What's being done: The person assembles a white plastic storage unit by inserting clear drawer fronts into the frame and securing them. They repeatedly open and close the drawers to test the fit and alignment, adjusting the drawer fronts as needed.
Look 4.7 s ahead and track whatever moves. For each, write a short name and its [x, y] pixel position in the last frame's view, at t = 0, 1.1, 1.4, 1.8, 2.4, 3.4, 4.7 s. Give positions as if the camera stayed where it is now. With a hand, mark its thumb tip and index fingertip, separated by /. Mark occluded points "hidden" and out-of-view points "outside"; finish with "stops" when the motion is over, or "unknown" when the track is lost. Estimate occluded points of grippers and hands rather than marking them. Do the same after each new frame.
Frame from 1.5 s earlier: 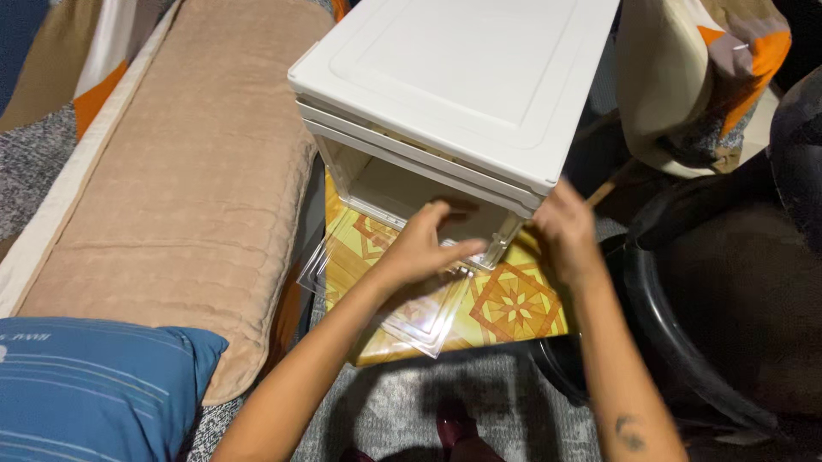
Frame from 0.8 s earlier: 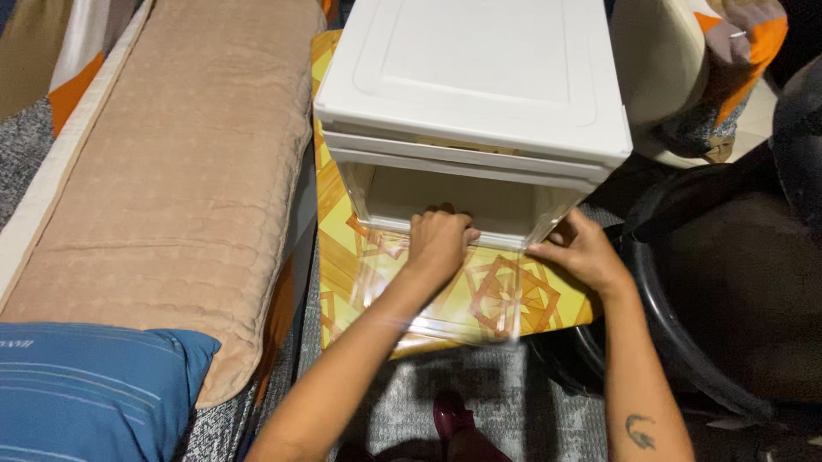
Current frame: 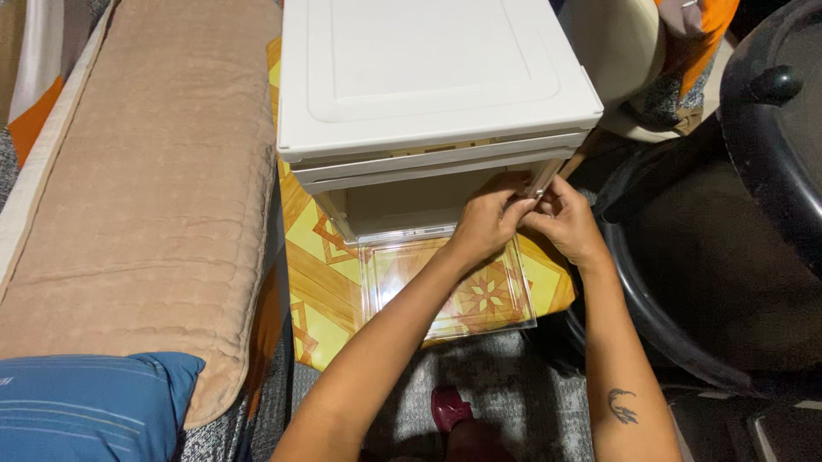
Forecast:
white plastic storage box: [434, 113] [432, 110] [435, 110] [436, 111] [440, 110] [454, 102] [460, 113]
left hand: [529, 202]/[526, 200] [466, 226]/[462, 219] [441, 226]/[435, 220] [442, 220]/[431, 224] [437, 222]/[432, 219] [389, 224]/[391, 225] [376, 258]/[372, 253]
right hand: [522, 215]/[526, 183] [514, 226]/[523, 223] [475, 229]/[462, 214] [463, 220]/[474, 214] [459, 216]/[470, 214] [420, 228]/[433, 215] [407, 235]/[410, 219]

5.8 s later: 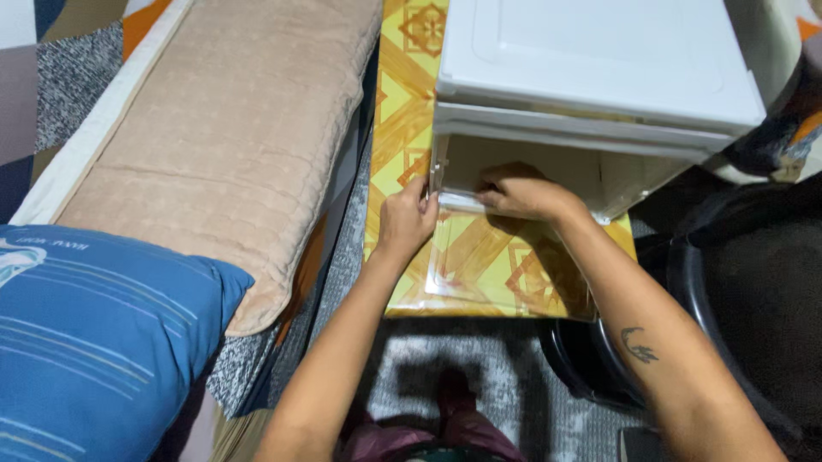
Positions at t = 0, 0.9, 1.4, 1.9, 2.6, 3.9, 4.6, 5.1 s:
clear plastic door panel: [511, 261] [511, 259] [511, 259] [511, 261] [509, 258] [527, 176] stops
left hand: [435, 195]/[430, 184] [456, 223]/[464, 200] [470, 200]/[481, 192] [484, 202]/[472, 196] [484, 197]/[470, 194] [470, 222]/[469, 213] [472, 230]/[483, 201] [477, 203]/[474, 197]
right hand: [477, 200]/[480, 191] [498, 203]/[503, 195] [496, 204]/[504, 195] [503, 211]/[505, 198] [496, 202]/[499, 200] [589, 172]/[595, 159] [525, 226]/[517, 207] [502, 228]/[503, 203]

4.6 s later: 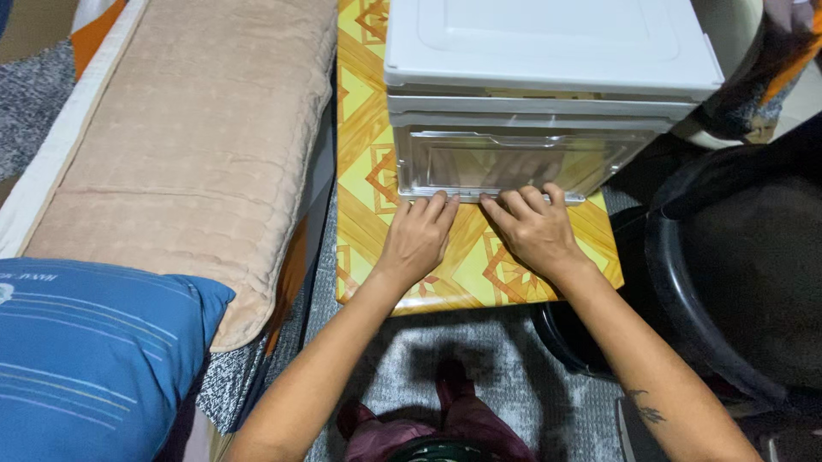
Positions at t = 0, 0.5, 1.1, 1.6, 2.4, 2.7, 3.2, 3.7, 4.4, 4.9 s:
left hand: [445, 227]/[453, 196] [447, 198]/[444, 193] [449, 189]/[442, 189] [446, 190]/[439, 189] [449, 189]/[445, 190] [446, 186]/[441, 192] [445, 186]/[444, 189] [449, 193]/[448, 193] [461, 197]/[456, 197] [461, 192]/[457, 194]
right hand: [498, 217]/[488, 199] [476, 221]/[473, 195] [476, 228]/[471, 194] [475, 224]/[476, 192] [479, 221]/[474, 192] [477, 212]/[474, 193] stops

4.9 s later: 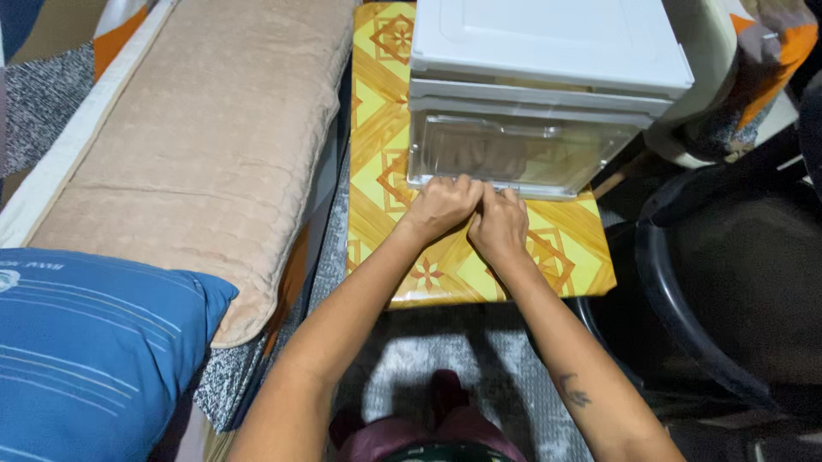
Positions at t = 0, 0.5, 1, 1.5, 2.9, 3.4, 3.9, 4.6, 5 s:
clear plastic door panel: [511, 154] [509, 194] [505, 199] [499, 234] [503, 224] [496, 236] stops
left hand: [465, 191]/[462, 192] [468, 212]/[486, 192] [459, 220]/[475, 196] [466, 233]/[465, 195] [474, 226]/[474, 186] [472, 226]/[473, 191] [470, 227]/[473, 188] [469, 227]/[453, 181] [469, 230]/[453, 181]
right hand: [480, 210]/[478, 196] [536, 215]/[541, 214] [566, 215]/[592, 179] [483, 183]/[488, 176] [472, 187]/[473, 180] [469, 184]/[471, 188] [467, 182]/[471, 182] stops

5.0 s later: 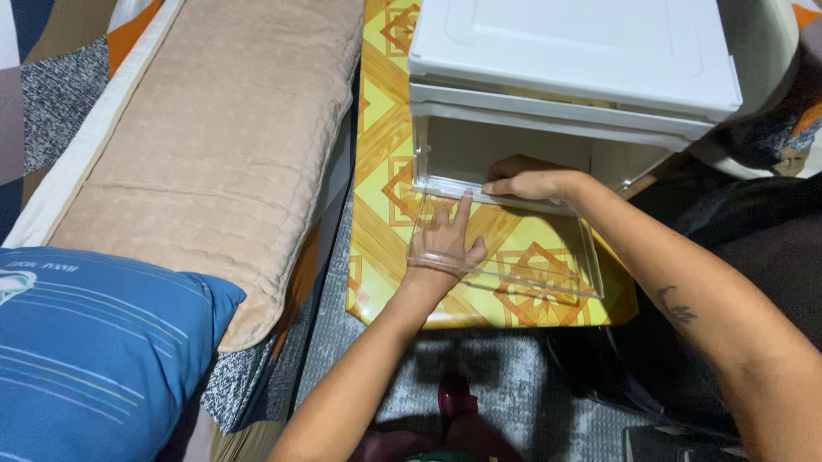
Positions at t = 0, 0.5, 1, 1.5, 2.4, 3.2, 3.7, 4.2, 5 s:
white plastic storage box: [563, 85] [557, 80] [558, 83] [568, 84] [541, 78] [532, 75] [533, 79] [528, 78] [537, 84]
clear plastic door panel: [505, 244] [503, 242] [503, 245] [501, 241] [494, 220] [484, 240] [485, 241] [485, 240] [495, 232]
left hand: [479, 240]/[463, 189] [478, 236]/[462, 187] [478, 236]/[462, 187] [478, 236]/[466, 182] [499, 231]/[480, 189] [519, 184]/[505, 171] [529, 196]/[521, 183] [521, 190]/[505, 183] [522, 186]/[511, 183]
right hand: [483, 189]/[488, 189] [490, 186]/[492, 172] [488, 192]/[494, 183] [493, 188]/[493, 187] [596, 180]/[559, 175] [552, 217]/[567, 192] [550, 208]/[568, 201] [552, 204]/[562, 196] [556, 210]/[584, 203]

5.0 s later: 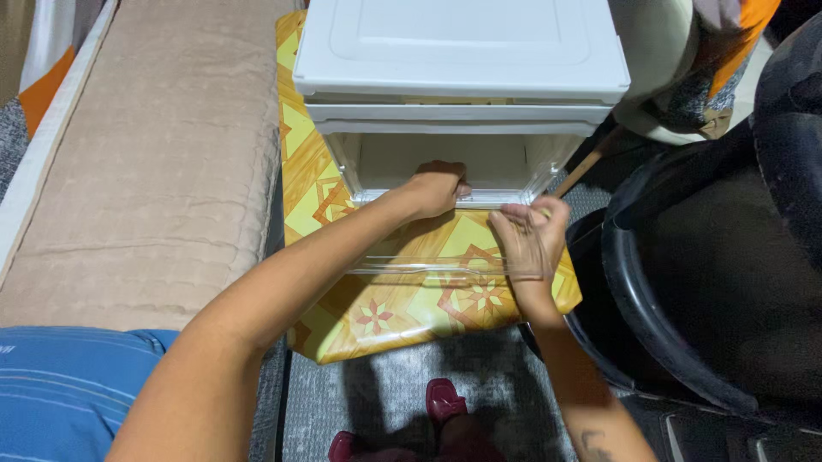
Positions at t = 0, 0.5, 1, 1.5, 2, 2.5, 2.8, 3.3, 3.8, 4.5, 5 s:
white plastic storage box: [460, 87] [461, 85] [460, 87] [461, 86] [460, 85] [442, 85] [448, 82] [458, 86] [465, 83] stops
clear plastic door panel: [444, 241] [446, 237] [451, 234] [453, 226] [448, 232] [439, 236] [443, 234] [449, 232] [452, 234] [454, 235] [455, 228]
right hand: [494, 213]/[523, 201] [458, 241]/[478, 207] [453, 241]/[476, 199] [456, 240]/[474, 199] [456, 244]/[478, 204] [455, 246]/[477, 206] [455, 244]/[476, 203] [453, 242]/[466, 200] [447, 247]/[471, 206] [444, 242]/[477, 200] [444, 242]/[477, 202]

